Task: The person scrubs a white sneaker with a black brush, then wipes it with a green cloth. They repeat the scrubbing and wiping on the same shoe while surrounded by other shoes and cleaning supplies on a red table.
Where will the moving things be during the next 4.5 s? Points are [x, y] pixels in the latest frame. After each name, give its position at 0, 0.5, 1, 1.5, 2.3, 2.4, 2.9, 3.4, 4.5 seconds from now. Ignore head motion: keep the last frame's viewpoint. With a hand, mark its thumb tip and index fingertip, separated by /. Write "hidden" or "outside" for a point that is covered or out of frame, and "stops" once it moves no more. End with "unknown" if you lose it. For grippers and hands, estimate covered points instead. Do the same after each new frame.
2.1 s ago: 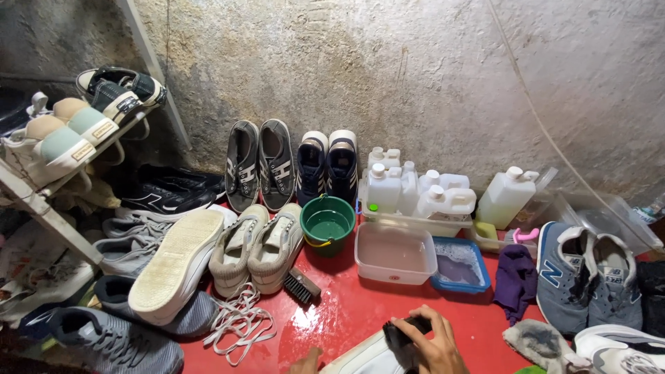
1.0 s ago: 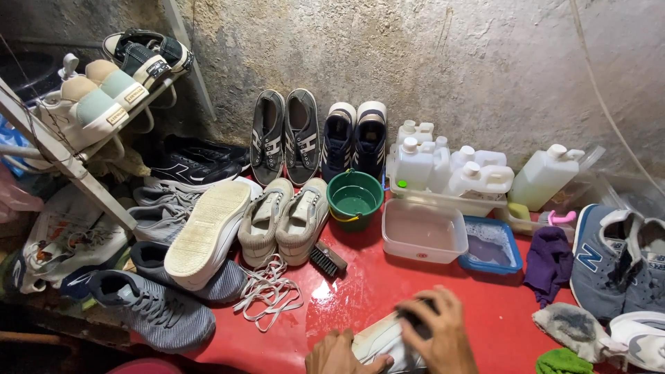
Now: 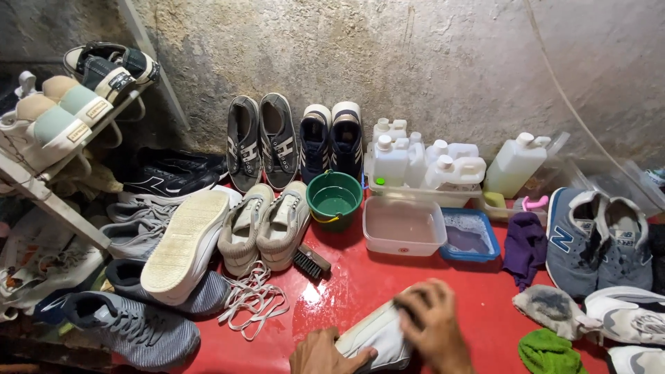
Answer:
black scrubbing brush: [416, 305] [409, 319] [396, 317] [385, 316] [412, 314] [421, 289] [420, 293] [416, 309] [383, 324]
left hand: [373, 351]/[336, 345] [375, 352]/[338, 343] [351, 342]/[336, 343] [357, 351]/[336, 345] [374, 353]/[339, 331] [374, 348]/[339, 331] [373, 350]/[338, 332] [358, 350]/[334, 351] [366, 347]/[341, 340]
right hand: [401, 315]/[397, 299] [399, 325]/[395, 309] [383, 323]/[381, 307] [373, 325]/[372, 313] [402, 315]/[398, 299] [415, 291]/[411, 281] [415, 295]/[417, 283] [396, 321]/[404, 299] [366, 342]/[365, 317]

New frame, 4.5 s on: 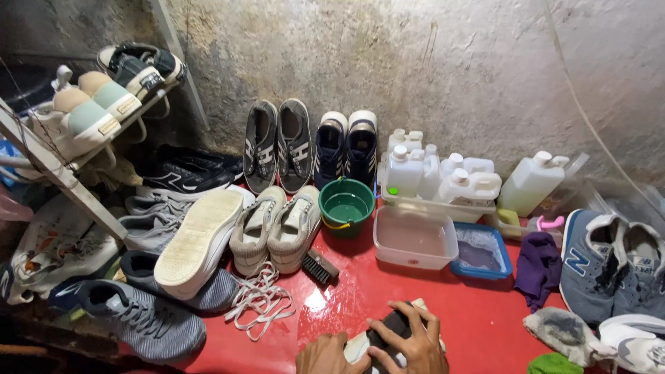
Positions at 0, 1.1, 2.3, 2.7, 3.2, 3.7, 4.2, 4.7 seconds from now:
black scrubbing brush: [389, 330] [408, 310] [427, 322] [435, 299] [421, 301] [409, 308] [408, 304] [409, 300]
right hand: [371, 347]/[371, 322] [389, 324]/[386, 303] [411, 337]/[409, 316] [419, 309]/[420, 286] [404, 309]/[402, 291] [389, 318]/[387, 300] [389, 315]/[387, 295] [392, 310]/[390, 291]

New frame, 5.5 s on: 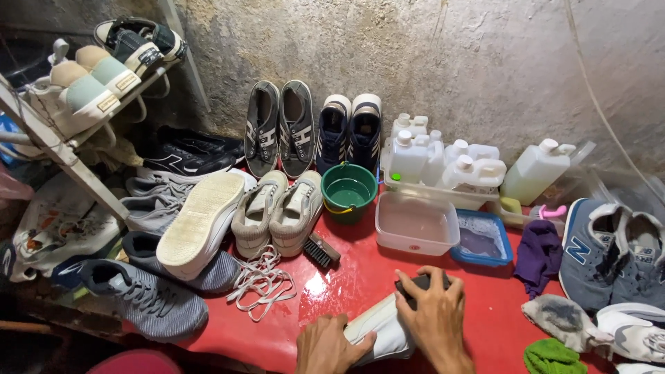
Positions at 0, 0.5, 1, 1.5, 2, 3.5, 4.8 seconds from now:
black scrubbing brush: [420, 286] [424, 288] [422, 296] [423, 303] [425, 302] [434, 283] [417, 290]
left hand: [371, 334]/[345, 326] [372, 337]/[345, 328] [372, 336]/[345, 332] [371, 336]/[343, 338] [371, 339]/[344, 342] [372, 339]/[343, 338] [372, 338]/[345, 334]
right hand: [398, 297]/[397, 275] [408, 298]/[406, 277] [408, 305]/[405, 283] [409, 314]/[407, 297] [410, 315]/[410, 297] [419, 290]/[416, 272] [397, 301]/[394, 276]

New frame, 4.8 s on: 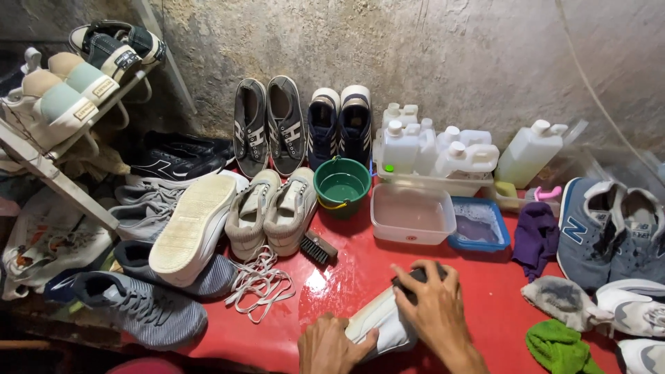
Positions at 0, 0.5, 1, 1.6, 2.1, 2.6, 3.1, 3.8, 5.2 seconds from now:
black scrubbing brush: [416, 280] [407, 289] [395, 300] [408, 284] [410, 287] [398, 301] [394, 302] [416, 287] [429, 281]
white sneaker: [381, 324] [379, 323] [376, 322] [381, 321] [382, 322] [379, 320] [379, 322] [382, 320] [390, 311]
right hand: [396, 292]/[392, 268] [392, 301]/[387, 276] [375, 312]/[368, 289] [389, 293]/[385, 274] [396, 298]/[388, 277] [379, 318]/[372, 297] [378, 323]/[370, 302] [397, 296]/[393, 272] [419, 285]/[420, 270]

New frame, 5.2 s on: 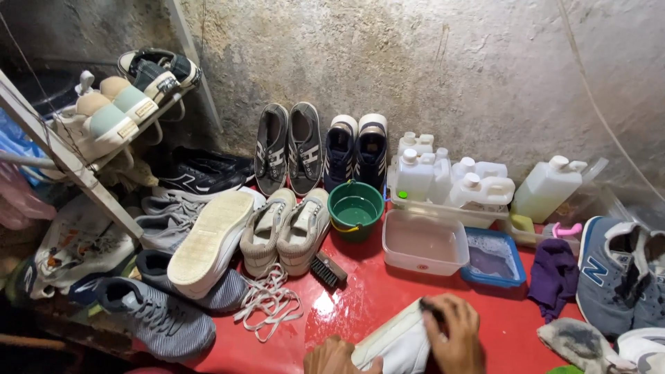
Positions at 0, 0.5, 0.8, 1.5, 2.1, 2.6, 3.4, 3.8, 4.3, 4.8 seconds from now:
black scrubbing brush: [436, 314] [437, 314] [440, 314] [431, 309] [432, 297] [433, 287] [439, 297] [423, 315] [417, 317] [423, 313]
right hand: [426, 317]/[427, 301] [432, 318]/[430, 305] [428, 317]/[427, 303] [424, 309]/[418, 299] [423, 299]/[419, 292] [415, 297]/[415, 287] [415, 312]/[413, 303] [405, 326]/[400, 315] [402, 336]/[396, 321] [404, 327]/[399, 316]

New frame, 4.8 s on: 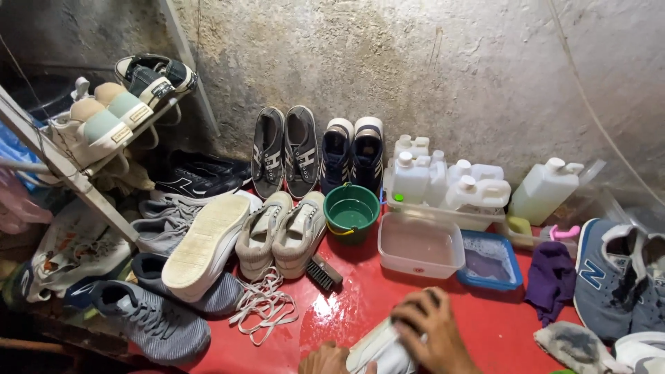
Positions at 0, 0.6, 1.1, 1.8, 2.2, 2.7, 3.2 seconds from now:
black scrubbing brush: [416, 314] [402, 321] [386, 332] [397, 325] [387, 333] [399, 327] [426, 312]
right hand: [396, 329]/[392, 317] [381, 338]/[379, 325] [368, 345]/[370, 333] [371, 337]/[375, 326] [363, 351]/[363, 338] [374, 341]/[378, 329] [402, 318]/[407, 309]

